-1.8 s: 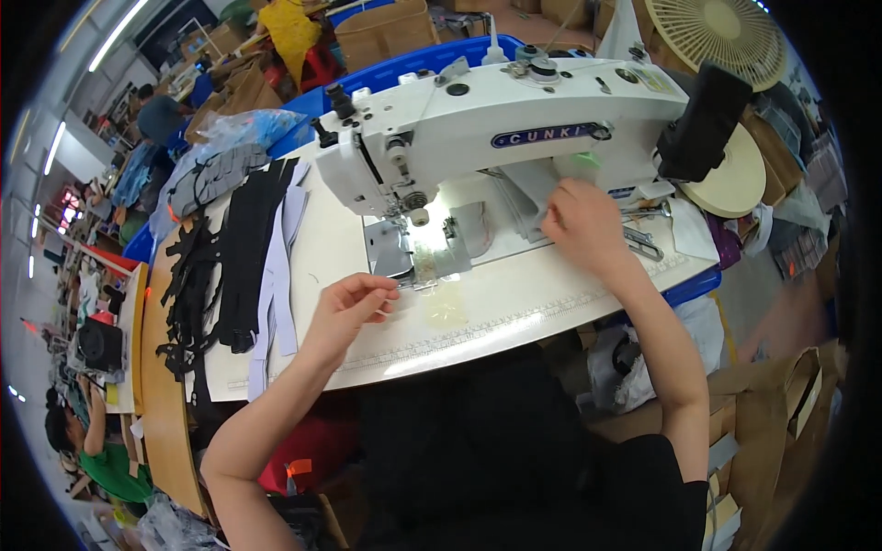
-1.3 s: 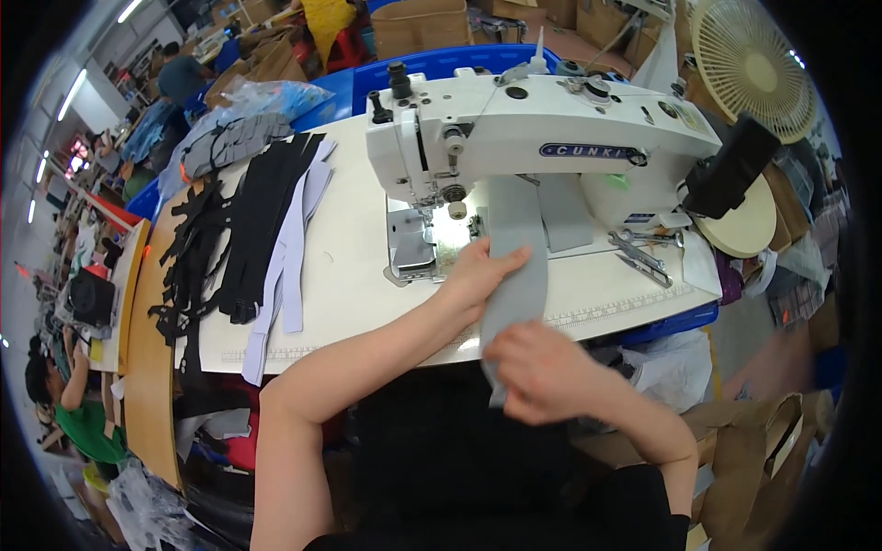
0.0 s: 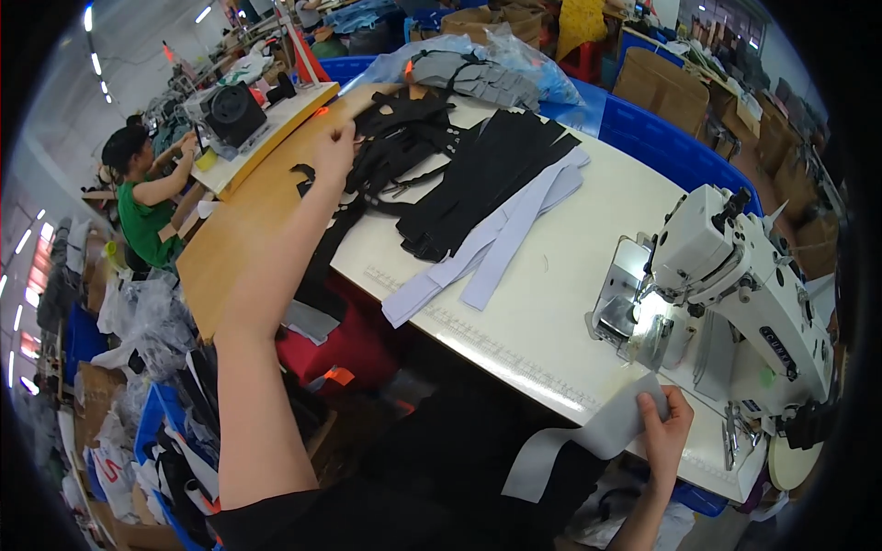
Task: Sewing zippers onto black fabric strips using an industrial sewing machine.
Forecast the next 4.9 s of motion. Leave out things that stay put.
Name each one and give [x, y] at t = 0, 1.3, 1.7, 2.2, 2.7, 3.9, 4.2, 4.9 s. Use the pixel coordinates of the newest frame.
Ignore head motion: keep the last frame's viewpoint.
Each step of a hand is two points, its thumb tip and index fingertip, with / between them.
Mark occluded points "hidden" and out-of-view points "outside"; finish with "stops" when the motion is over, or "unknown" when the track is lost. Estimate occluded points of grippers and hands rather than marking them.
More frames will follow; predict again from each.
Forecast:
gray fabric strip: [590, 437] [517, 480] [526, 479] [634, 496] [635, 473] [635, 417] [628, 413] [632, 410]
black zipper with metal sliders: [353, 149] [587, 327] [638, 391] [616, 462] [617, 449] [605, 406] [601, 396] [603, 394]
left hand: [351, 122]/[357, 135] [564, 195]/[632, 215] [624, 362]/[613, 366] [599, 449]/[605, 438] [627, 426]/[638, 411] [609, 386]/[620, 367] [607, 343]/[623, 327] [609, 321]/[618, 304]
right hand: [645, 395]/[649, 399] [540, 464]/[542, 452] [562, 473]/[570, 468] [639, 460]/[642, 451] [648, 433]/[653, 429] [642, 358]/[643, 361] [636, 330]/[643, 332] [638, 320]/[650, 322]

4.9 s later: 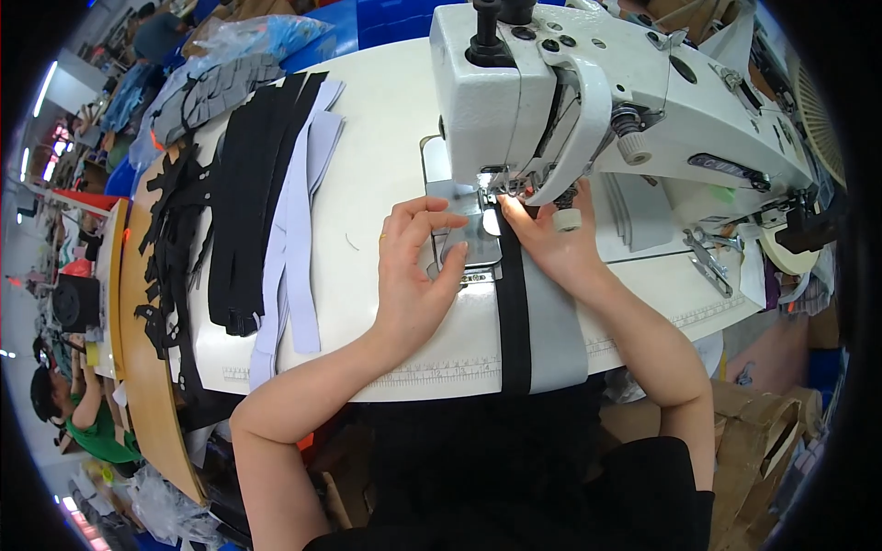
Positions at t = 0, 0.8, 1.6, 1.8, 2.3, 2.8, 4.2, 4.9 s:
gray fabric strip: [555, 336] [525, 341] [550, 373] stops
black zipper with metal sliders: [514, 328] [510, 309] [506, 223] stops
black fabric strip with white backing: hidden [285, 262] [427, 329] [441, 345] [521, 375] [484, 458] [518, 347] [505, 364]
left hand: [460, 252]/[457, 226] [300, 257]/[292, 249] [356, 207]/[394, 213] [409, 248]/[434, 247] [520, 397]/[537, 373] [453, 455]/[437, 452] [491, 292]/[498, 281] [459, 250]/[463, 231]
right hand: [504, 211]/[522, 202] [487, 311]/[495, 264] [501, 459]/[515, 459] [507, 465]/[530, 453] [523, 357]/[533, 343] [573, 427]/[596, 401] [500, 315]/[511, 311] [488, 264]/[501, 265]

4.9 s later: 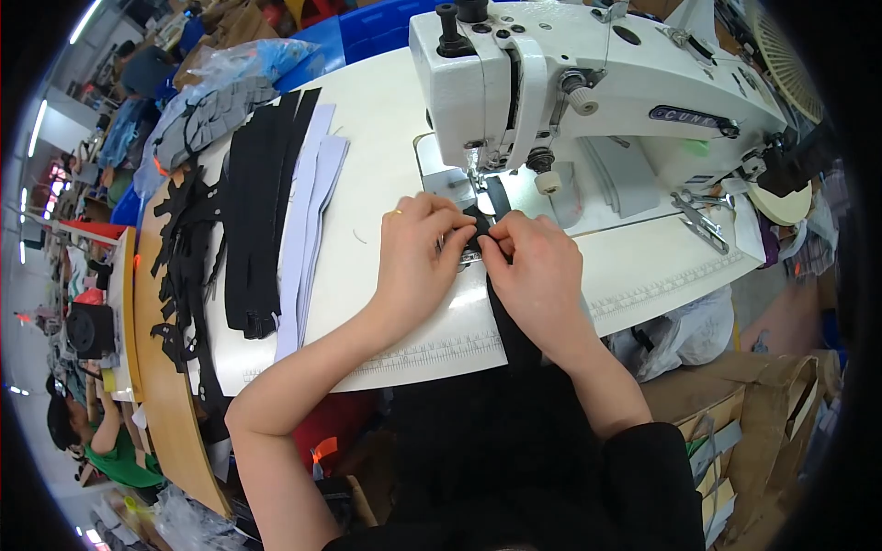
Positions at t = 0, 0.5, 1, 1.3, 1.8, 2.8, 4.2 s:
black fabric strip with white backing: [514, 337] [519, 340] [519, 319] [522, 320] [513, 315] [495, 306] [504, 306]
left hand: [458, 234]/[459, 217] [465, 257]/[478, 220] [473, 273]/[479, 232] [475, 266]/[480, 219] [464, 223]/[470, 205] [451, 189]/[444, 180] [479, 246]/[467, 212]
right hand: [486, 244]/[498, 243] [489, 244]/[504, 232] [498, 236]/[514, 234] [497, 228]/[520, 232] [506, 260]/[502, 232] [499, 264]/[488, 227] [503, 257]/[513, 246]

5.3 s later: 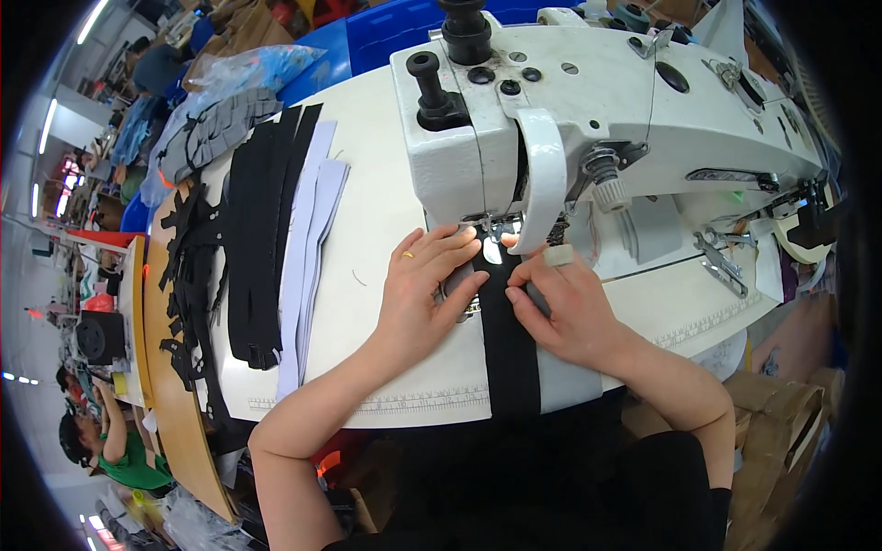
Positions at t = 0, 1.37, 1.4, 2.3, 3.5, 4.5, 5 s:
gray fabric strip: [564, 373] [559, 329] [560, 325] [547, 326] [558, 358] [555, 375] [557, 389]
black zipper with metal sliders: [531, 361] [518, 345] [519, 342] [527, 363] [534, 395] [531, 416] [533, 427]
black fabric strip with white backing: [507, 353] [454, 364] [456, 364] [486, 357] [496, 400] [495, 412] [498, 424]
left hand: [478, 280]/[473, 249] [453, 322]/[471, 331] [439, 318]/[468, 330] [518, 420]/[513, 431] [524, 470]/[525, 454] [524, 470]/[522, 464] [531, 470]/[527, 464]
right hand: [513, 298]/[519, 282] [530, 416]/[542, 412] [526, 413]/[538, 409] [537, 436]/[542, 443] [550, 466]/[533, 479] [533, 490]/[549, 487] [536, 513]/[531, 512]

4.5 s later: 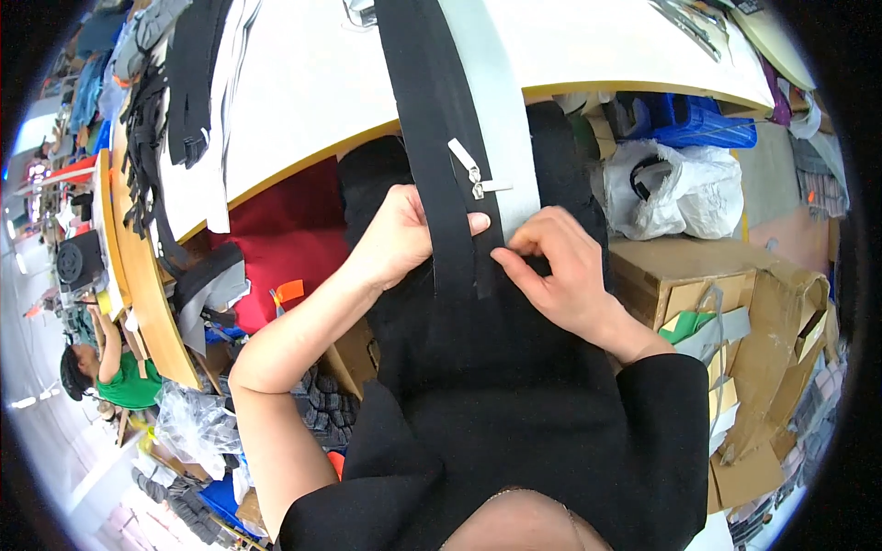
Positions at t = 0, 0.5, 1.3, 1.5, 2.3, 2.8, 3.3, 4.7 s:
black fabric strip with white backing: [430, 138] [433, 147] [427, 137] [427, 132] [439, 149] [424, 145] [415, 127] [413, 57]
left hand: [481, 220]/[479, 218] [487, 213]/[484, 213] [481, 207]/[477, 192] [456, 182]/[451, 141] [493, 235]/[494, 222] [468, 189]/[470, 198] [455, 179]/[453, 196] [381, 18]/[385, 7]
right hand: [499, 255]/[519, 249] [509, 292]/[499, 283] [509, 295]/[503, 283] [501, 296]/[498, 284] [508, 299]/[496, 292] [511, 300]/[499, 300] [504, 305]/[496, 300] [498, 295]/[484, 288]

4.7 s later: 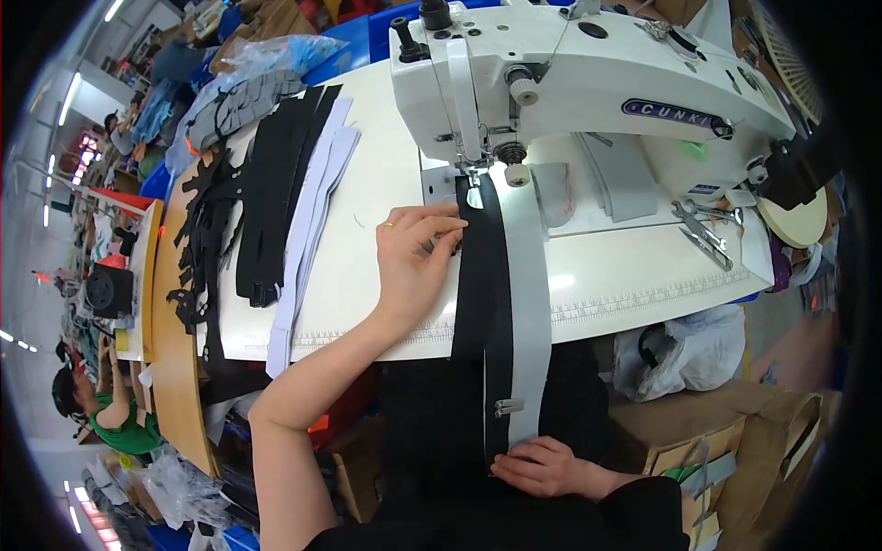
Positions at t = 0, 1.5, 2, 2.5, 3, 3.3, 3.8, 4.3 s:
gray fabric strip: [531, 310] [536, 301] [532, 289] [529, 260] [525, 235] [525, 230] [524, 216] [525, 207]
black zipper with metal sliders: [500, 314] [504, 307] [502, 295] [500, 265] [497, 238] [498, 233] [496, 219] [493, 203]
black fabric strip with white backing: [475, 282] [479, 283] [474, 278] [475, 262] [473, 243] [476, 238] [477, 229] [477, 222]
left hand: [454, 233]/[460, 224] [465, 241]/[472, 217] [455, 238]/[472, 214] [455, 238]/[465, 212] [455, 244]/[471, 219] [456, 245]/[471, 226] [463, 240]/[475, 216] [462, 240]/[477, 212]
right hand: [505, 474]/[495, 469] [500, 469]/[488, 463] [502, 461]/[489, 453] [501, 433]/[493, 426] [496, 399]/[494, 392] [497, 395]/[498, 389] [501, 367]/[498, 354] [500, 325]/[500, 312]

